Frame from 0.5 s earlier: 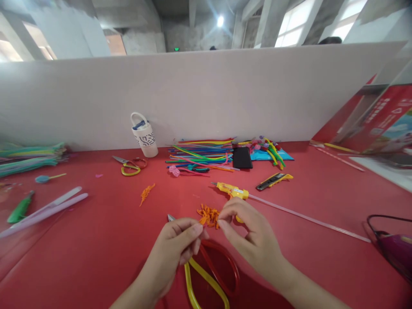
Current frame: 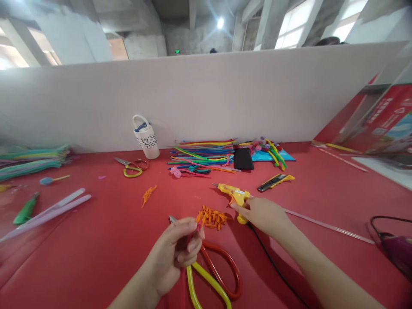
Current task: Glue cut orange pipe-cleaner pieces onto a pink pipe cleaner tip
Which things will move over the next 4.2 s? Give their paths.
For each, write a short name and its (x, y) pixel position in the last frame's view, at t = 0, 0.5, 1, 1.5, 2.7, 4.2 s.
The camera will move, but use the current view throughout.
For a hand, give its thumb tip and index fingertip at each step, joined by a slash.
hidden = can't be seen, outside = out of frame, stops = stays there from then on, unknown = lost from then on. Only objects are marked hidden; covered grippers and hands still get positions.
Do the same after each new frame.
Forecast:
pink pipe cleaner with orange tip: (200, 226) (189, 212) (185, 210) (186, 210) (185, 209) (192, 216)
yellow hot glue gun: (236, 195) (233, 179) (229, 207) (226, 211) (227, 210) (234, 196)
left hand: (197, 225)/(199, 238) (186, 212)/(191, 223) (184, 208)/(187, 218) (185, 208)/(187, 218) (184, 208)/(187, 217) (191, 212)/(195, 222)
right hand: (234, 203)/(249, 214) (233, 195)/(233, 196) (223, 214)/(220, 221) (220, 216)/(226, 233) (219, 215)/(234, 236) (219, 222)/(218, 223)

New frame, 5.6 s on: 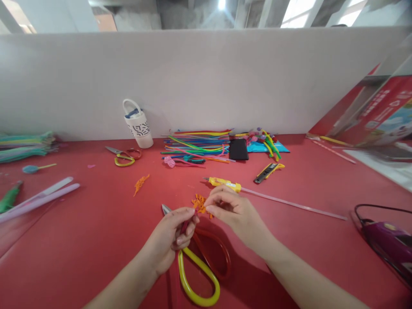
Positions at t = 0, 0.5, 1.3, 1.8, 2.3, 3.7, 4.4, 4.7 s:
pink pipe cleaner with orange tip: (195, 212) (198, 215) (198, 213) (199, 213) (199, 215) (187, 209) (200, 222) (202, 224)
left hand: (193, 211)/(197, 223) (197, 214)/(201, 227) (196, 214)/(199, 228) (201, 214)/(196, 228) (203, 217)/(199, 226) (198, 211)/(196, 229) (195, 230)/(204, 225) (191, 229)/(198, 212)
right hand: (209, 206)/(206, 209) (206, 208)/(206, 212) (208, 208)/(204, 206) (209, 210)/(206, 213) (209, 209)/(209, 213) (204, 213)/(199, 214) (201, 224)/(201, 225) (204, 225)/(202, 229)

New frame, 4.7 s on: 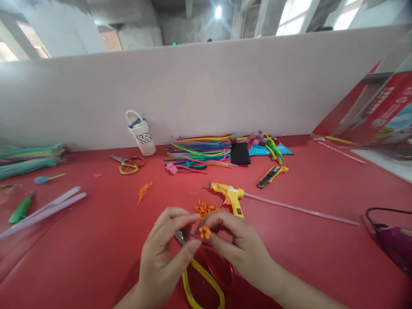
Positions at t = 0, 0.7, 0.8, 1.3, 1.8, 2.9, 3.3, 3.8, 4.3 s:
pink pipe cleaner with orange tip: (204, 233) (205, 241) stops
left hand: (193, 238)/(199, 221) (196, 243)/(209, 228) (196, 243)/(210, 229) (196, 242)/(208, 231) (198, 244)/(206, 239) (198, 246)/(207, 242) (201, 243)/(203, 240) (202, 236)/(200, 232) (204, 243)/(205, 228)
right hand: (206, 233)/(204, 238) (202, 237)/(203, 241) (202, 237)/(202, 242) (212, 240)/(208, 234) (211, 243)/(209, 236) (213, 247)/(205, 238) (209, 241)/(206, 237) (209, 235)/(209, 222) (206, 238)/(205, 217)

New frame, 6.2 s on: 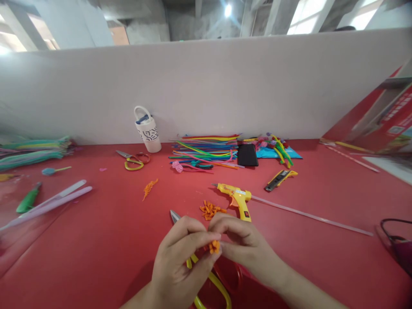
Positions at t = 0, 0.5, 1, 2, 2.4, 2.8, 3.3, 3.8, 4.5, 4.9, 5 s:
pink pipe cleaner with orange tip: (214, 247) (214, 243) (212, 240) (213, 223) (205, 227) (187, 217) (187, 217) (194, 226) (185, 224) (190, 226) (193, 229)
yellow hot glue gun: (237, 194) (237, 194) (237, 194) (237, 194) (237, 194) (237, 194) (237, 194) (235, 191) (238, 200) (246, 200) (245, 212)
left hand: (213, 248)/(224, 242) (213, 244)/(224, 237) (213, 245)/(220, 234) (209, 222)/(210, 222) (205, 218)/(202, 223) (186, 200)/(181, 207) (188, 193)/(182, 198) (200, 204)/(194, 208) (191, 201)/(187, 205) (197, 206)/(190, 211) (196, 208)/(189, 213)
right hand: (210, 245)/(211, 247) (212, 245)/(212, 244) (209, 247)/(212, 246) (211, 223)/(213, 227) (206, 232)/(204, 229) (201, 249)/(198, 250) (224, 206)/(222, 213) (234, 197)/(240, 202) (232, 214)/(230, 216) (234, 215)/(230, 218) (234, 220)/(229, 224)

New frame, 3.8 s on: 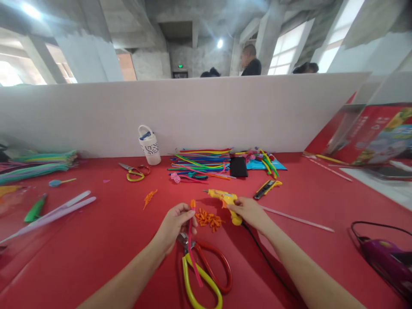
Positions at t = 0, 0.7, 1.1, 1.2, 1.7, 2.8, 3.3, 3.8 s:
pink pipe cleaner with orange tip: (191, 230) (183, 228) (187, 229) (189, 232) (185, 238) stops
yellow hot glue gun: (227, 199) (226, 204) (232, 203) (231, 213) (225, 224) hidden hidden hidden
left hand: (196, 210)/(191, 214) (188, 208)/(184, 211) (193, 212)/(187, 216) (193, 213)/(186, 218) (189, 219)/(182, 225) stops
right hand: (226, 205)/(232, 210) (223, 217)/(222, 220) (224, 218)/(222, 222) (224, 222)/(220, 227) (217, 234)/(213, 236) unknown

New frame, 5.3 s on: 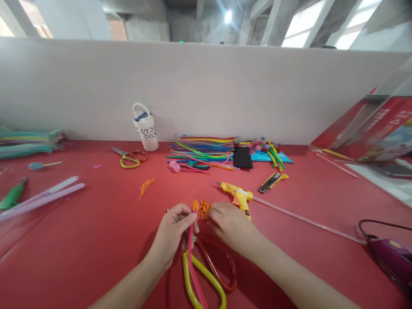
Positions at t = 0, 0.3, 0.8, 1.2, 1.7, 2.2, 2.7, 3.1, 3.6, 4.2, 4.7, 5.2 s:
pink pipe cleaner with orange tip: (191, 239) (190, 238) (196, 238) (197, 241) (204, 227) (204, 228) (205, 223) (206, 224) (207, 225) (207, 244) (209, 256) (210, 249)
short orange pipe-cleaner piece: hidden hidden (209, 214) (214, 212) (209, 224) (209, 224) hidden hidden hidden hidden hidden hidden
left hand: (197, 212)/(191, 220) (198, 213)/(192, 221) (202, 218)/(198, 221) (203, 220)/(197, 224) (206, 228)/(202, 232) (208, 228)/(202, 233) (204, 224)/(203, 236) (205, 224)/(203, 236) (208, 227)/(206, 239) (205, 244)/(206, 250) (207, 260)/(208, 266) (206, 259)/(209, 261)
right hand: (213, 216)/(213, 220) (209, 217)/(206, 222) (210, 219)/(211, 214) (216, 213)/(217, 218) (216, 223)/(217, 228) (216, 223)/(216, 228) (215, 226)/(212, 223) (214, 225)/(213, 224) (217, 227)/(214, 230) (223, 244)/(220, 231) (225, 261)/(223, 269) (226, 254)/(222, 258)

